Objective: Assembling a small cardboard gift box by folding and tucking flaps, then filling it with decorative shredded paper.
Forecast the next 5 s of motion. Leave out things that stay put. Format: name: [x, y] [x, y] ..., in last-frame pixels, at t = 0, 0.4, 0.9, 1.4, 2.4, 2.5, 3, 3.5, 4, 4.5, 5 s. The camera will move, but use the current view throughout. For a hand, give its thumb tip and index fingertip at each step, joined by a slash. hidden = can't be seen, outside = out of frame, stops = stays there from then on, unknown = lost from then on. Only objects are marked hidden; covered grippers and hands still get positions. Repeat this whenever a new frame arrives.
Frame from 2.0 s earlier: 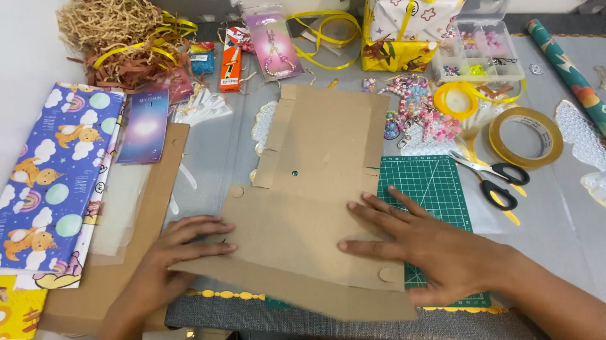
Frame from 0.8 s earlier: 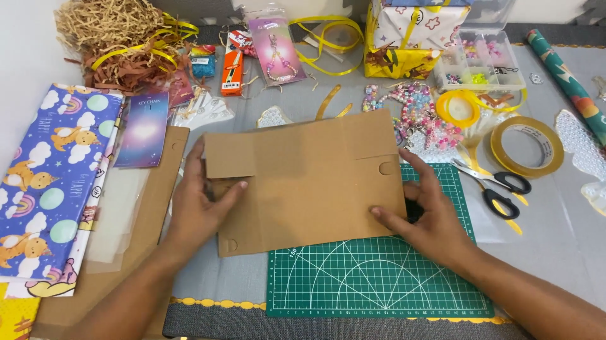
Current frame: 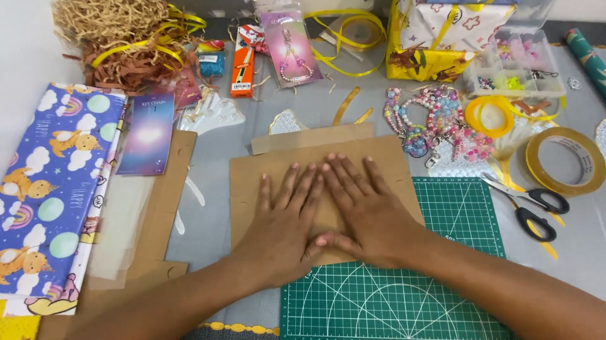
brown cardboard gift box: [322, 196] [317, 200] [309, 201] [320, 225] [320, 215] [324, 210] [316, 202] [318, 194] [320, 193] [325, 190] [337, 188]
left hand: [334, 238]/[322, 177] [323, 235]/[288, 169] [255, 187]/[243, 153] [277, 257]/[260, 256] [293, 321]/[324, 239] [300, 294]/[323, 241] [301, 269]/[320, 256] [316, 253]/[307, 262] [276, 300]/[311, 204] [272, 220]/[278, 224] [297, 227]/[300, 226]
right hand: [317, 240]/[323, 168] [328, 230]/[346, 157] [326, 232]/[340, 161] [333, 251]/[363, 237] [432, 229]/[399, 217] [432, 266]/[397, 230] [420, 257]/[407, 250] [411, 253]/[398, 233] [394, 245]/[407, 240] [419, 243]/[394, 256] [398, 246]/[370, 254]

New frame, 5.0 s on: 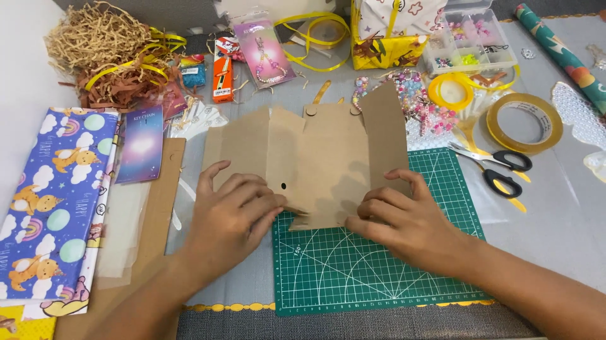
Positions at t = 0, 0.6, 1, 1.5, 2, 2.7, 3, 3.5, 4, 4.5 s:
brown cardboard gift box: [312, 165] [312, 158] [313, 157] [321, 168] [326, 168] [330, 165] [332, 167] [330, 170] [334, 173] [330, 166]
left hand: [280, 204]/[283, 203] [326, 214]/[336, 214] [319, 221]/[332, 195] [334, 228]/[341, 206] [340, 231]/[348, 200] [344, 234]/[355, 209] [350, 257]/[360, 214] [343, 259]/[349, 212] [339, 251]/[351, 208] [340, 230]/[338, 222]
right hand: [375, 213]/[348, 221] [379, 199]/[363, 197] [370, 205]/[360, 202] [346, 238]/[364, 243] [355, 238]/[368, 248] [352, 233]/[364, 242] [352, 231]/[359, 238] [355, 243]/[358, 237] [355, 236]/[360, 242] [348, 235]/[350, 224]

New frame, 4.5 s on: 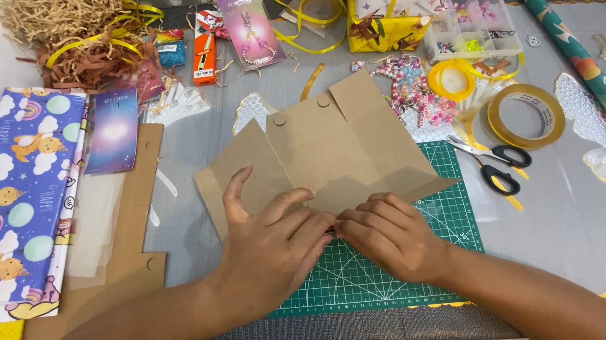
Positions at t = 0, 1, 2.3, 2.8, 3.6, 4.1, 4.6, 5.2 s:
brown cardboard gift box: [320, 161] [324, 152] [286, 134] [283, 134] [270, 137] [258, 136] stops
left hand: [329, 229]/[327, 222] [315, 206]/[322, 212] [278, 186]/[272, 171] [297, 188]/[316, 177] [313, 179]/[314, 183] [301, 170]/[314, 173] [303, 171]/[320, 178] [305, 164]/[324, 168]
right hand: [337, 235]/[339, 224] [336, 216]/[341, 214] [371, 168]/[382, 152] [382, 157]/[398, 133] [329, 188]/[318, 180] [334, 180]/[330, 176] [332, 187]/[329, 188] [333, 181]/[332, 190]

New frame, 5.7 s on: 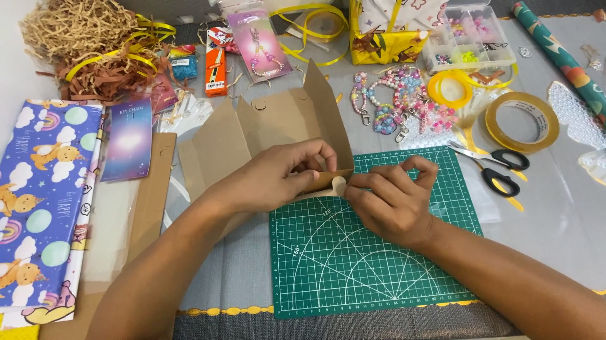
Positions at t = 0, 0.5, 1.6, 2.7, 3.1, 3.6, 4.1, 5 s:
brown cardboard gift box: [275, 142] [274, 142] [275, 141] [292, 153] [285, 164] [294, 195] [331, 159] [308, 139]
left hand: [317, 174]/[335, 171] [314, 172]/[332, 176] [333, 195]/[339, 178] [322, 216]/[343, 221] [254, 247]/[264, 258] [220, 260]/[229, 273] [282, 208]/[295, 199] [251, 170]/[249, 183]
right hand: [344, 186]/[341, 192] [344, 184]/[342, 191] [341, 174]/[350, 169] [371, 148]/[349, 145] [392, 147]/[382, 124] [360, 206]/[354, 210] [371, 180]/[338, 177] [351, 208]/[325, 201]

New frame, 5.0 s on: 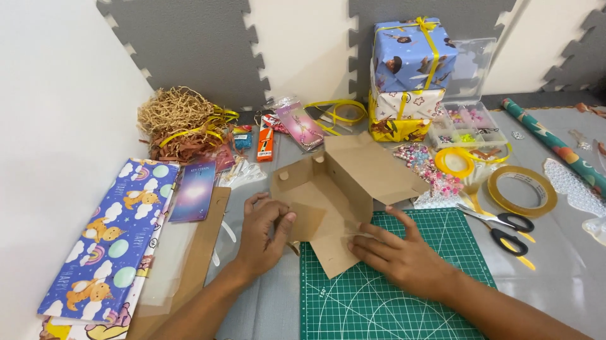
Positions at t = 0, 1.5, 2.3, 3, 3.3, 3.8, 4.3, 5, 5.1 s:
brown cardboard gift box: [336, 194] [342, 191] [347, 194] [353, 199] [354, 200] [352, 197] [359, 197] stops
left hand: [291, 214]/[288, 225] [309, 232]/[318, 232] [322, 237]/[320, 242] [331, 243]/[328, 251] [332, 242]/[329, 253] [327, 240]/[328, 249] [337, 269]/[335, 246] [336, 254]/[338, 245] [337, 253]/[339, 243]
right hand: [372, 256]/[349, 247] [360, 229]/[351, 225] [334, 256]/[338, 257] [338, 259]/[350, 266] [339, 260]/[345, 264] [338, 248]/[342, 254] [338, 247]/[343, 254] [346, 252]/[342, 250] [344, 249]/[341, 248]

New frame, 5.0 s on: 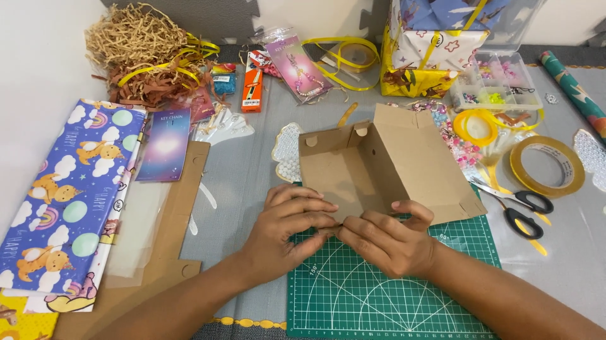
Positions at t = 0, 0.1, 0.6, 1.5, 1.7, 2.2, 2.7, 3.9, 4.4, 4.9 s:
brown cardboard gift box: [367, 172] [367, 172] [335, 150] [349, 149] [350, 152] [343, 161] [337, 164] [345, 172] [345, 175] [338, 169]
left hand: [332, 234]/[336, 225] [334, 233]/[336, 223] [302, 199]/[301, 200] [361, 176]/[365, 174] [355, 180]/[358, 178] [355, 185]/[360, 180] [347, 213]/[353, 208] [349, 215]/[362, 209] [359, 225]/[362, 219] [336, 215]/[341, 213]
right hand: [345, 234]/[340, 231] [343, 231]/[339, 228] [368, 211]/[372, 214] [364, 188]/[363, 192] [370, 188]/[370, 191] [363, 198]/[367, 204] [361, 211]/[363, 221] [359, 214]/[366, 225] [365, 212]/[360, 220] [353, 221]/[362, 216]

